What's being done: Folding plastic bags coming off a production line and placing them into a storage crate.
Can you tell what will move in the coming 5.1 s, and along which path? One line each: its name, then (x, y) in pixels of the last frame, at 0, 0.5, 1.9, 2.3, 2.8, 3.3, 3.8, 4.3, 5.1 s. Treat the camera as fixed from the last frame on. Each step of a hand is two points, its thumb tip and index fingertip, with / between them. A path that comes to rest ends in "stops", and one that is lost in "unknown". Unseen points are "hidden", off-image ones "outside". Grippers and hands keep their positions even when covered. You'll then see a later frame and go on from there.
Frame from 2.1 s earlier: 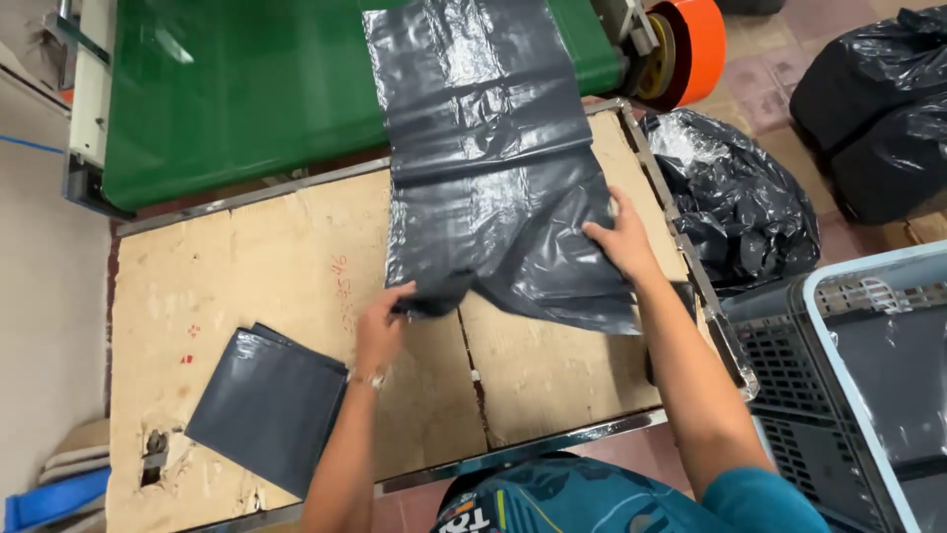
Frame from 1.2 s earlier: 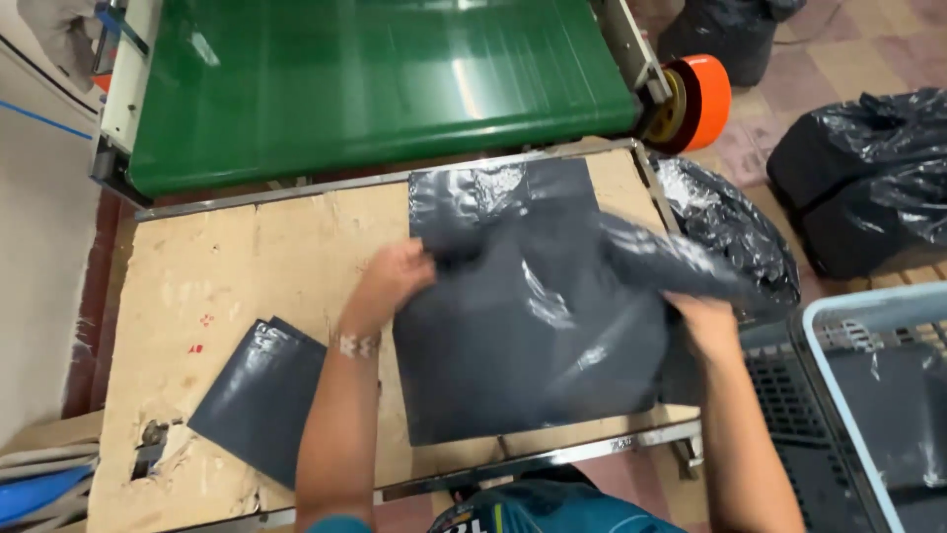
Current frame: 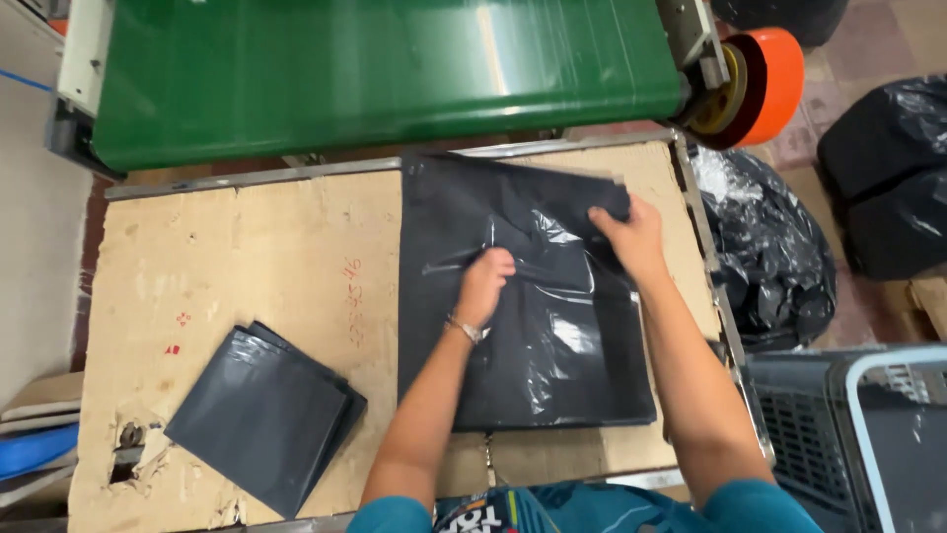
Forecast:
dark gray plastic bag: (525, 296) (517, 361) (568, 386) (579, 418) (262, 425) (241, 431) (263, 413) (295, 497) outside
left hand: (497, 252)/(510, 254) (406, 285)/(409, 284) (529, 340)/(498, 331) (519, 414)/(515, 395) (180, 407)/(160, 394) (222, 395)/(168, 368) (246, 369)/(208, 349) (298, 462)/(298, 427) outside
right hand: (591, 216)/(601, 210) (629, 403)/(619, 397) (603, 440)/(581, 431) (588, 443)/(588, 443) (336, 450)/(339, 424) (292, 489)/(304, 468) (263, 530)/(234, 487) (330, 518)/(362, 429) outside

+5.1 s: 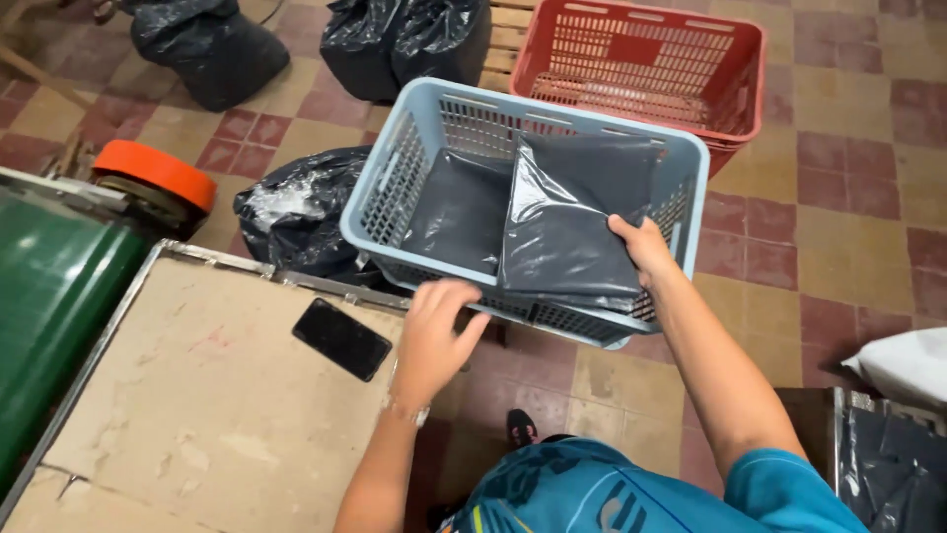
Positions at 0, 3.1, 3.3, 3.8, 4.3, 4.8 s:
left hand: (485, 317)/(477, 301) outside outside outside outside outside
right hand: (603, 216)/(610, 219) (278, 521)/(259, 480) (266, 528)/(254, 484) (259, 523)/(249, 486) (262, 517)/(249, 486) (243, 505)/(236, 476)

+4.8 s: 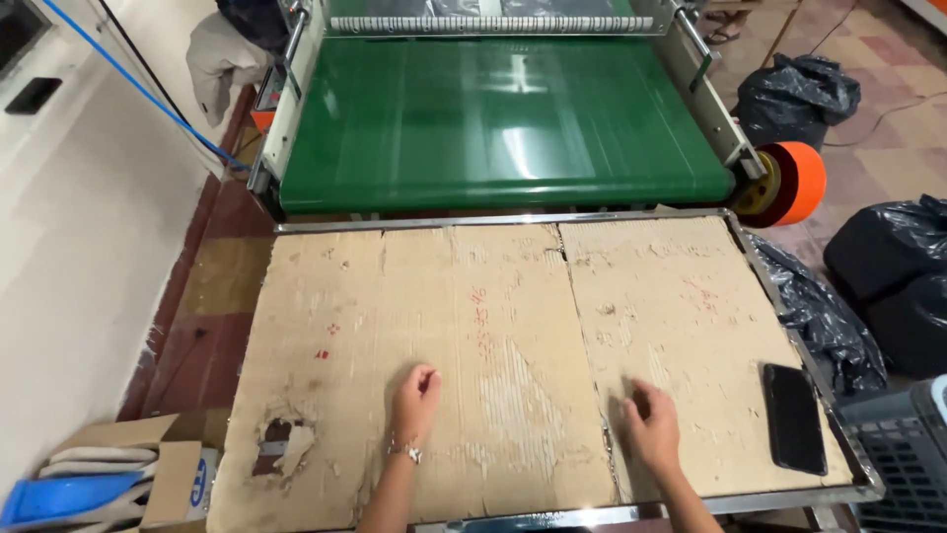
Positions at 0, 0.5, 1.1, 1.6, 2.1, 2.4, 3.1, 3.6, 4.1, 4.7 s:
dark gray plastic bag: (426, 26) (426, 26) (426, 26) (419, 235) (414, 411) (415, 334) (426, 332) (428, 344) (426, 339) (439, 404)
left hand: (435, 376)/(437, 378) (438, 266)/(436, 271) (384, 219)/(410, 222) (408, 402)/(384, 374) (346, 524)/(328, 514) (341, 314)/(306, 286) (334, 439)/(330, 446) (464, 365)/(443, 335) (459, 343)/(449, 332) (316, 361)/(328, 357)
right hand: (628, 401)/(636, 381) (623, 273)/(613, 269) (625, 208)/(604, 218) (588, 446)/(581, 450) (539, 499)/(543, 494) (521, 324)/(524, 322) (536, 390)/(543, 370) (492, 287)/(522, 263) (468, 252)/(480, 239) (539, 398)/(531, 401)

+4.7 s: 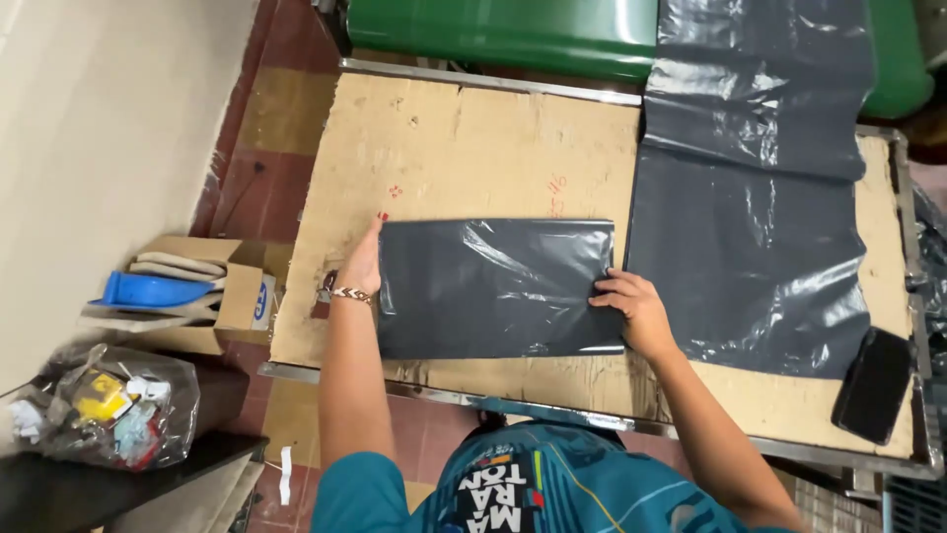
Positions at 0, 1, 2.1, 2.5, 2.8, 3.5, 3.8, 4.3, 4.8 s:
dark gray plastic bag: (499, 287) (491, 292) (476, 302) (454, 297) stops
dark gray plastic bag: (752, 185) (752, 185) (752, 185) (725, 177) (741, 177) (781, 296) (877, 415) (672, 254) (668, 253)
left hand: (375, 216)/(387, 215) (427, 369)/(411, 367) (416, 277)/(395, 285) (609, 341)/(628, 289) (646, 319)/(673, 293) (638, 365)/(686, 375) outside (602, 149)/(582, 176) (607, 187)/(586, 185)
right hand: (603, 302)/(593, 303) (460, 387)/(461, 329) (582, 341)/(571, 335) (817, 280)/(874, 277) (818, 267)/(842, 267) (943, 466)/(938, 446) outside (824, 189)/(816, 203) (794, 201)/(813, 199)

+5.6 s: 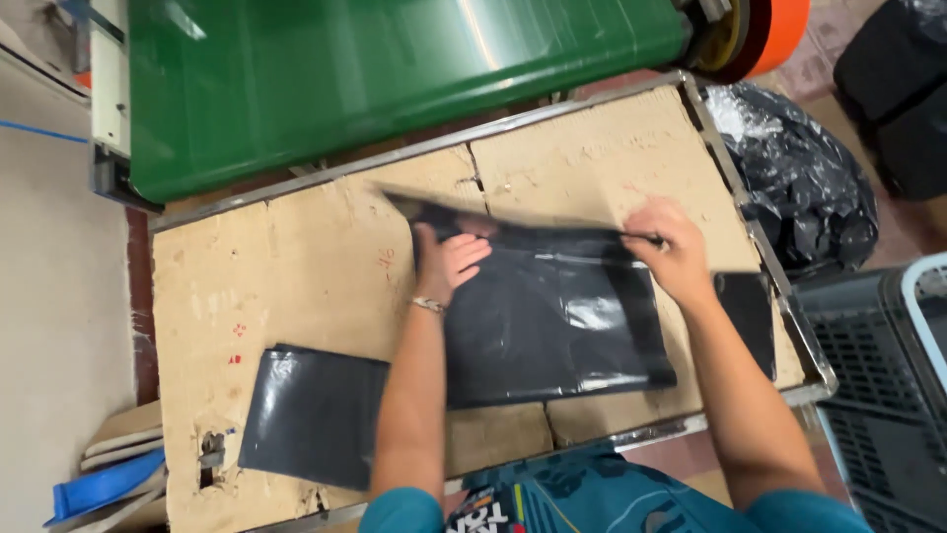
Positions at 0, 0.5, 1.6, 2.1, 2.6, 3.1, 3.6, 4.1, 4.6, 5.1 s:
dark gray plastic bag: (547, 308) (538, 333) (614, 345) (617, 349) (357, 406) (317, 418) (299, 431) (319, 438) outside outside
left hand: (423, 221)/(476, 233) (436, 286)/(423, 270) (560, 291)/(547, 308) (575, 312)/(564, 304) (283, 424)/(259, 423) (251, 409)/(237, 411) (296, 418)/(242, 402) (294, 389)/(274, 378) outside outside
right hand: (618, 237)/(625, 228) (649, 359)/(639, 349) (648, 388)/(633, 398) (649, 387)/(644, 382) (433, 422)/(428, 401) (367, 425)/(377, 402) (331, 517)/(303, 480) (340, 493)/(335, 434) outside/(636, 532) outside

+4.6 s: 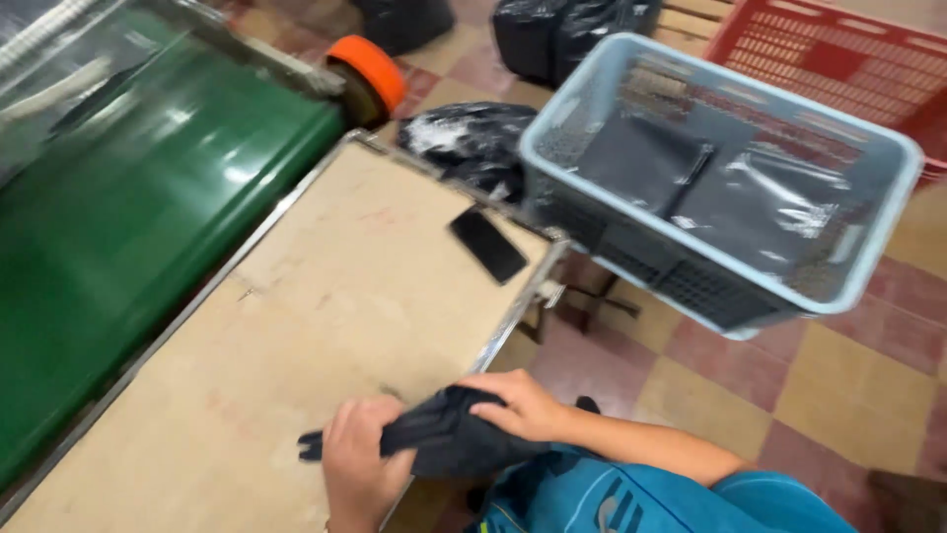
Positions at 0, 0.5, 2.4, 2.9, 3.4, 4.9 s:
dark gray plastic bag: (436, 437) (757, 186) (762, 194) hidden hidden hidden
left hand: (405, 433)/(402, 411) (705, 231)/(698, 210) (698, 286)/(695, 283) unknown
right hand: (469, 407)/(452, 386) (793, 191)/(798, 190) (687, 203)/(693, 166) (455, 370)/(439, 350) (403, 372)/(399, 342) (375, 377)/(375, 336)

